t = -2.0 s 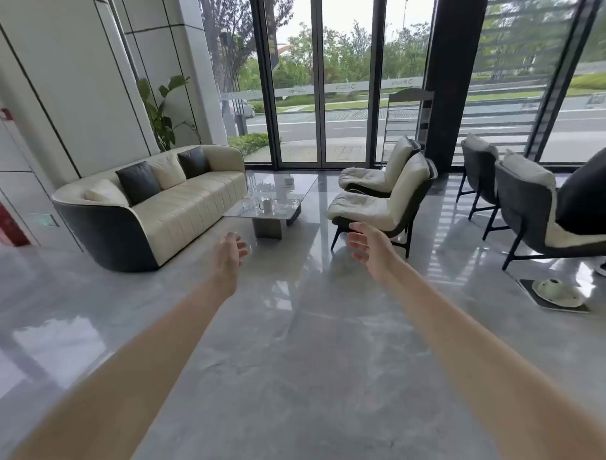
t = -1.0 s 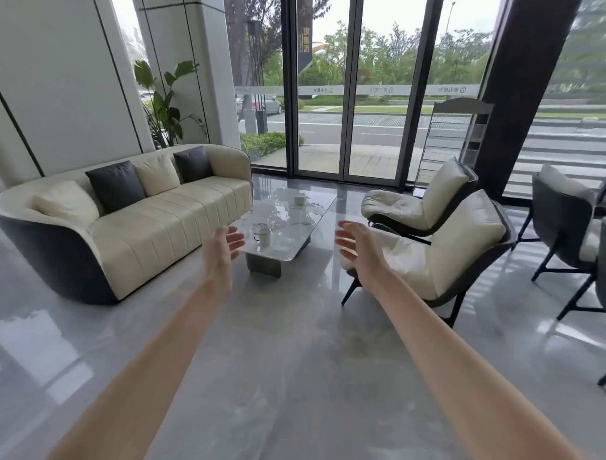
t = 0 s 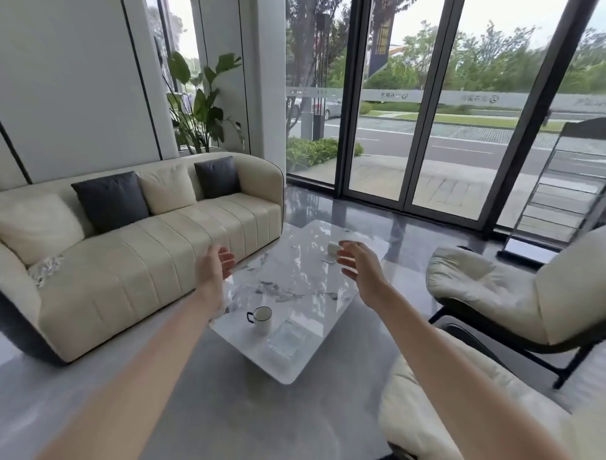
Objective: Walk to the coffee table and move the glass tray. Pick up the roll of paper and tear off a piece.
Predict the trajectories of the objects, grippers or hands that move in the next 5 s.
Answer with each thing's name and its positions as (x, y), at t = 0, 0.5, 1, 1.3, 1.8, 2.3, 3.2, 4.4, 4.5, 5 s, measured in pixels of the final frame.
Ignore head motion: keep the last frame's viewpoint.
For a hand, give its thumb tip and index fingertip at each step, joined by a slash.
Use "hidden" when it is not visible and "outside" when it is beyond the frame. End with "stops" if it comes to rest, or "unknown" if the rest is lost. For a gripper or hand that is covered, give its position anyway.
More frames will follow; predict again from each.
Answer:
round clear glass tray: (248, 297) (248, 297) (248, 297) (248, 297) (248, 297) (249, 291) (278, 280) (302, 257) stops
left hand: (219, 249)/(231, 251) (263, 169)/(271, 170) (259, 176)/(266, 176) (244, 206)/(251, 204) (229, 251)/(231, 250) (230, 310)/(232, 307) (264, 288)/(264, 288) (303, 239)/(303, 236) (315, 242)/(315, 240) (326, 252)/(324, 258)
right hand: (343, 246)/(337, 243) (335, 171)/(330, 170) (306, 168)/(302, 169) (284, 193)/(279, 194) (256, 234)/(253, 234) (259, 282)/(255, 282) (289, 271)/(285, 272) (325, 237)/(325, 234) (331, 240)/(333, 238) (330, 246)/(331, 245)

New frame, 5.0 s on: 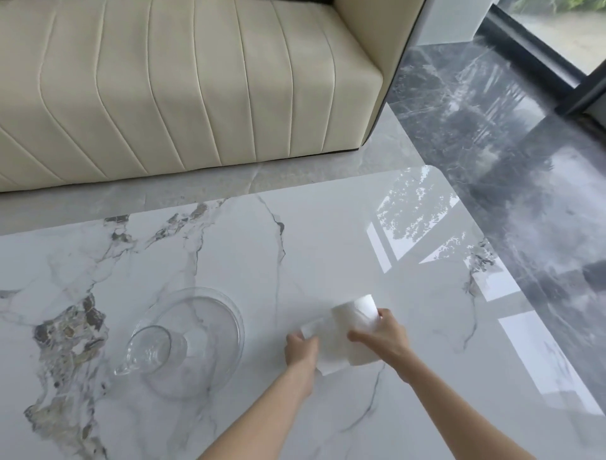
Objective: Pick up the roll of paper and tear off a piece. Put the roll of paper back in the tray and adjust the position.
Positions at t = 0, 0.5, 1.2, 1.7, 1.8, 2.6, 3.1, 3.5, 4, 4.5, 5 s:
white paper roll: (358, 329) (284, 187) hidden hidden hidden hidden outside (207, 320) (215, 327) (219, 330) (220, 329)
left hand: (321, 340)/(314, 338) (242, 194)/(263, 184) unknown
right hand: (349, 335)/(369, 316) (253, 193)/(261, 175) unknown

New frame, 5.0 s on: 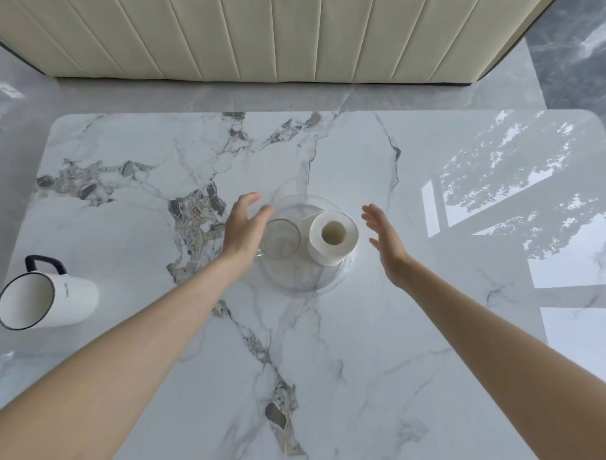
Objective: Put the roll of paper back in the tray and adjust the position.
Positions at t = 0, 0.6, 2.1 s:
round clear glass tray: (304, 246) (300, 246) (292, 248)
left hand: (270, 209)/(263, 194) (247, 245)/(256, 237) (245, 244)/(246, 236)
right hand: (364, 210)/(360, 208) (356, 255)/(349, 240) (348, 254)/(342, 243)

